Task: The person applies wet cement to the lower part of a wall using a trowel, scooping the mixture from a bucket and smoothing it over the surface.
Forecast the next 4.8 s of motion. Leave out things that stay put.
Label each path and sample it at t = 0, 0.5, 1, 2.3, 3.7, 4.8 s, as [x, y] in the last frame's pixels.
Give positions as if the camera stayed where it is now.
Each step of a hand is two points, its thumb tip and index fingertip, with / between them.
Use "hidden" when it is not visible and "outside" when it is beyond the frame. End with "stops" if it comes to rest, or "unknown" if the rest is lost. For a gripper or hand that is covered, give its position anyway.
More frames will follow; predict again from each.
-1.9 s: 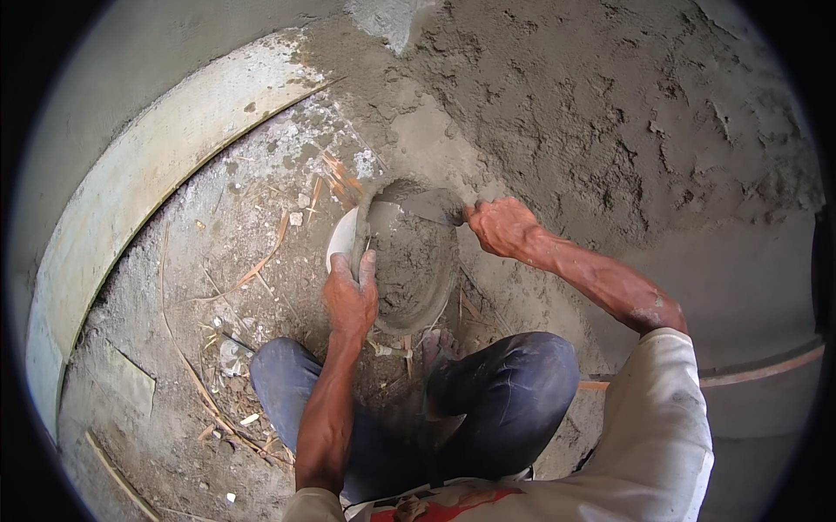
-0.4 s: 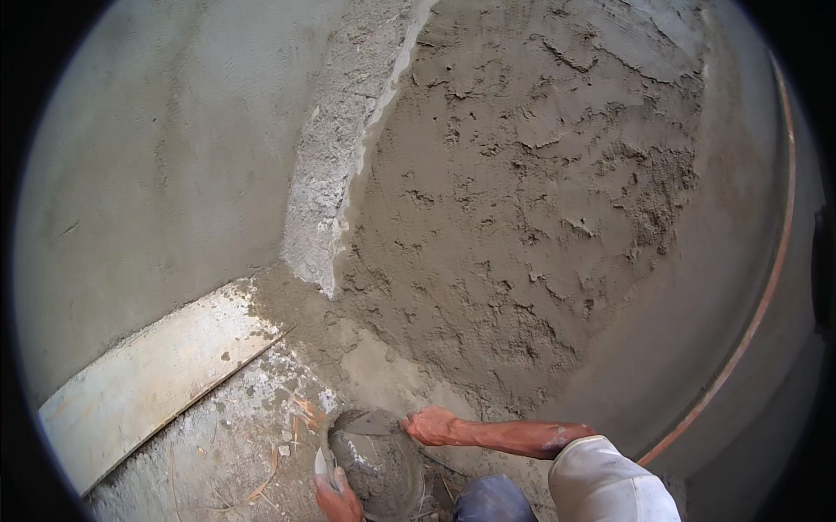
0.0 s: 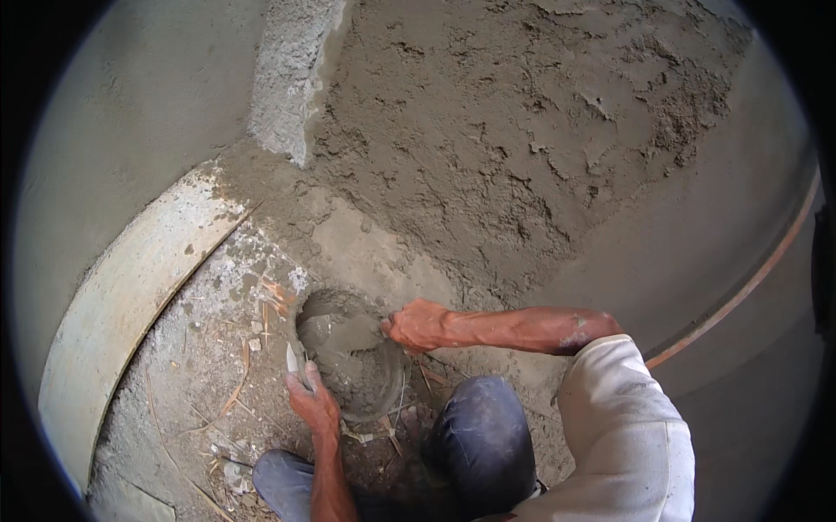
cement-coated mortar bucket: [346, 355] [356, 357] [340, 347] hidden [321, 356] [321, 356]
steel trowel with wooden handle: [362, 331] [392, 362] [354, 381] hidden [283, 427] [391, 345]
right hand: [407, 335]/[403, 329] [422, 373]/[427, 363] [365, 381]/[367, 392] [291, 478]/[261, 443] [334, 444]/[311, 428] [408, 400]/[403, 387]

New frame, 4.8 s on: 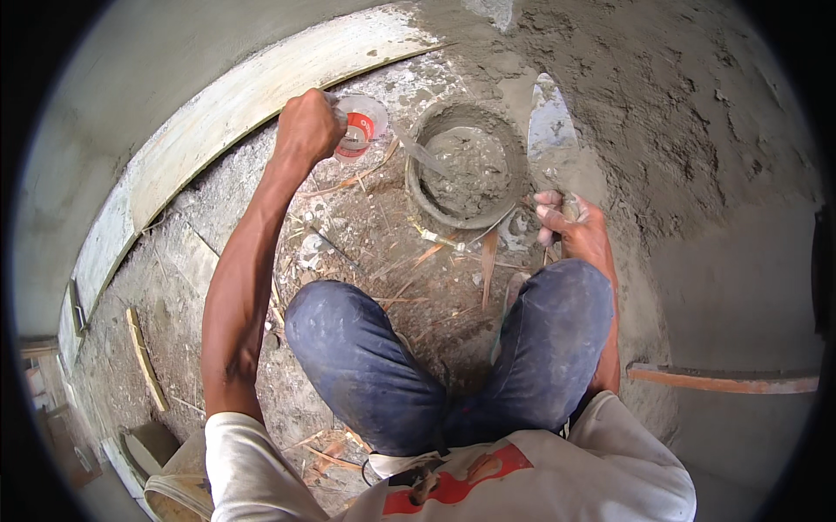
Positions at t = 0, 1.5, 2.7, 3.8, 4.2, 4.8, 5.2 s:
cement-coated mortar bucket: [466, 167] [466, 167] [505, 178] [502, 179] [513, 180] [504, 179] [505, 181]
steel trowel with wooden handle: [553, 150] [519, 154] [490, 212] [517, 197] [537, 169] [493, 203] [519, 171]
left hand: [328, 117]/[330, 113] [409, 147]/[373, 148] [479, 141]/[465, 156] [477, 142]/[465, 158] [489, 143]/[475, 159] [476, 144]/[466, 160] [479, 146]/[467, 162]
right hand: [542, 213]/[542, 202] [528, 194]/[526, 188] [499, 214]/[507, 227] [544, 203]/[541, 196] [563, 177]/[571, 174] [499, 196]/[500, 213] [549, 185]/[547, 200]

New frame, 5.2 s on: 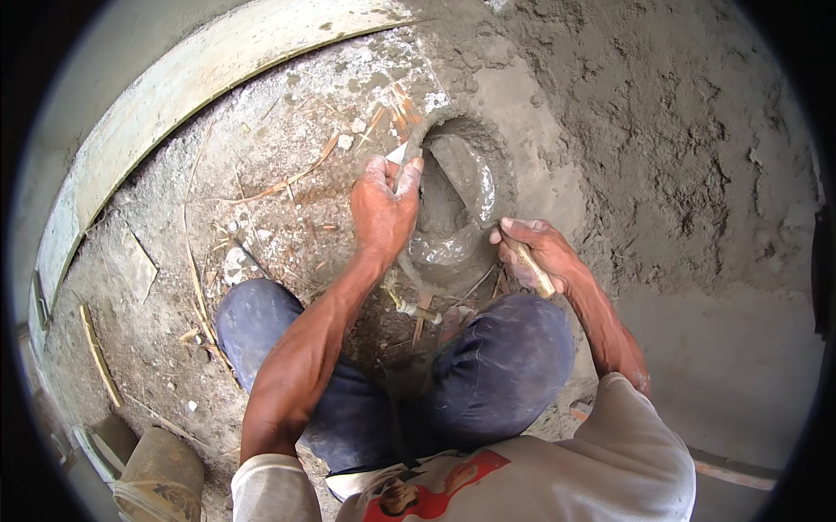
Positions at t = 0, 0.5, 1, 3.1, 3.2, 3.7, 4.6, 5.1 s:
cement-coated mortar bucket: [455, 202] [453, 202] [467, 204] [418, 197] [418, 196] [408, 194] [450, 202] [457, 207]
steel trowel with wooden handle: [470, 198] [448, 230] [452, 218] [616, 231] [635, 236] [606, 262] [604, 230] [463, 237]
left hand: [418, 165]/[400, 184] [410, 164]/[392, 185] [428, 170]/[409, 191] [346, 156]/[350, 169] [347, 157]/[350, 170] [342, 156]/[346, 161] [387, 158]/[376, 182] [418, 165]/[400, 190]
right hand: [506, 222]/[501, 240] [485, 242]/[485, 231] [469, 233]/[477, 225] [613, 270]/[620, 268] [630, 269]/[636, 269] [599, 298]/[608, 292] [614, 282]/[624, 276] [497, 248]/[500, 241]

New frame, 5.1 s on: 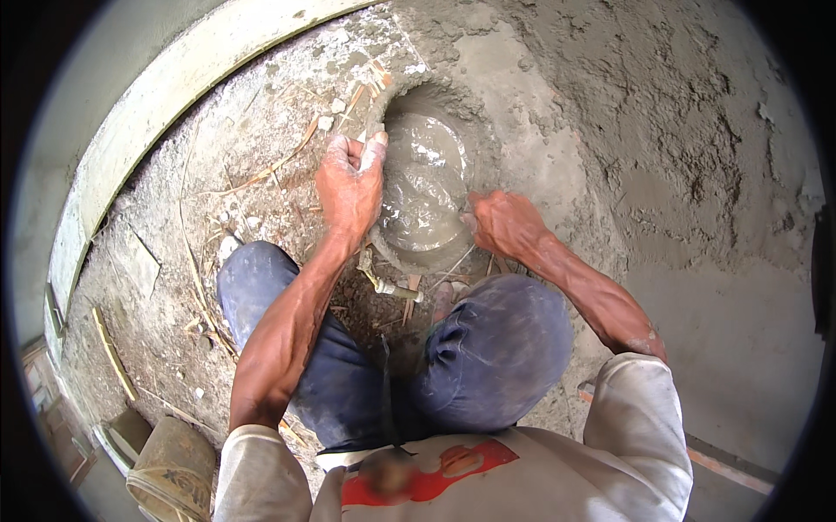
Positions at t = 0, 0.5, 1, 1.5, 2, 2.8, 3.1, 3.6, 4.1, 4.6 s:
cement-coated mortar bucket: [425, 176] [428, 172] [420, 171] [409, 170] [407, 167] [427, 173] [446, 177] [440, 174] [430, 174] [420, 169]
steel trowel with wooden handle: [444, 209] [423, 219] [566, 201] [719, 206] [674, 176] [667, 209] [454, 189] [442, 213] [631, 280] [698, 255]
left hand: [380, 137]/[365, 165] [379, 130]/[362, 158] [353, 125]/[345, 149] [336, 130]/[333, 154] [336, 128]/[328, 153] [360, 132]/[348, 157] [398, 136]/[376, 162] [394, 134]/[372, 161] [357, 131]/[348, 157] [345, 129]/[337, 154]
right hand: [481, 220]/[484, 212] [453, 251]/[457, 236] [603, 255]/[596, 262] [710, 257]/[700, 255] [662, 228]/[674, 216] [650, 261]/[656, 257] [476, 216]/[480, 204] [479, 248]/[484, 229] [658, 311]/[651, 313] [693, 309]/[701, 306]

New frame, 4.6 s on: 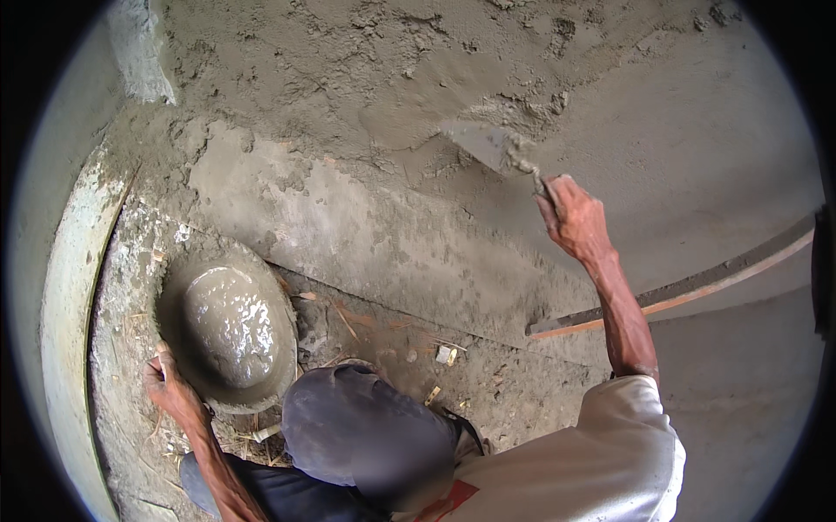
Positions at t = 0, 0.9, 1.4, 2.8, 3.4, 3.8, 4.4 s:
cement-coated mortar bucket: [226, 322] [237, 321] [226, 333] [219, 328] [216, 331] [227, 327] [219, 338]
steel trowel with wooden handle: [500, 151] [252, 289] [261, 354] [344, 114] [466, 12] [245, 276] [258, 363]
left hand: [159, 346]/[172, 365] [185, 331]/[192, 354] [180, 332]/[188, 355] [160, 344]/[171, 365] [159, 352]/[170, 372] [172, 331]/[182, 357] [181, 334]/[186, 357]
right hand: [540, 199]/[548, 188] [294, 296]/[287, 285] [284, 360]/[290, 343] [363, 157]/[368, 141] [496, 66]/[504, 50] [303, 275]/[306, 261] [281, 364]/[283, 348]

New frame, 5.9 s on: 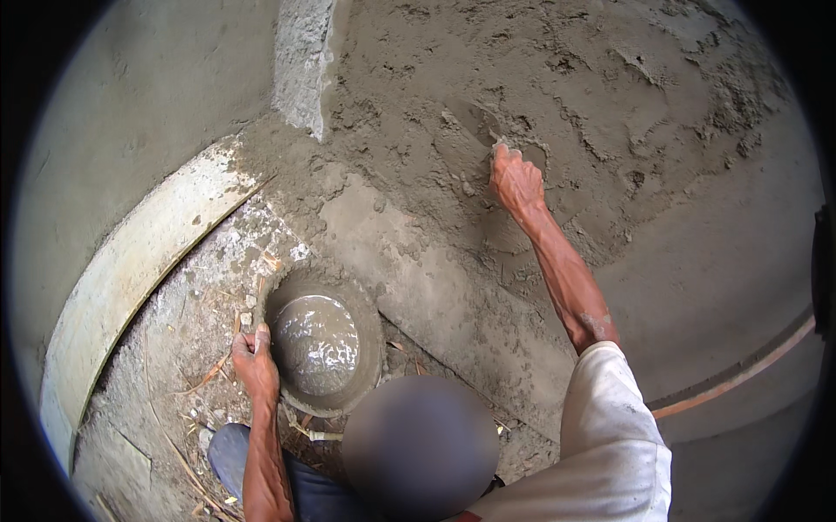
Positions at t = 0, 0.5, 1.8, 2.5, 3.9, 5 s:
cement-coated mortar bucket: [320, 339] [321, 340] [327, 337] [326, 338] [346, 337] [305, 343]
steel trowel with wooden handle: [481, 128] [498, 170] [338, 370] [556, 242] [346, 312] [394, 292]
left hand: [260, 327]/[261, 347] [263, 324]/[264, 345] [276, 317]/[269, 342] [265, 321]/[262, 339] [300, 329]/[291, 345] [237, 333]/[240, 348]
right hand: [501, 164]/[506, 159] [508, 205]/[516, 196] [371, 380]/[374, 368] [600, 272]/[599, 282] [373, 335]/[372, 324] [429, 300]/[433, 310]

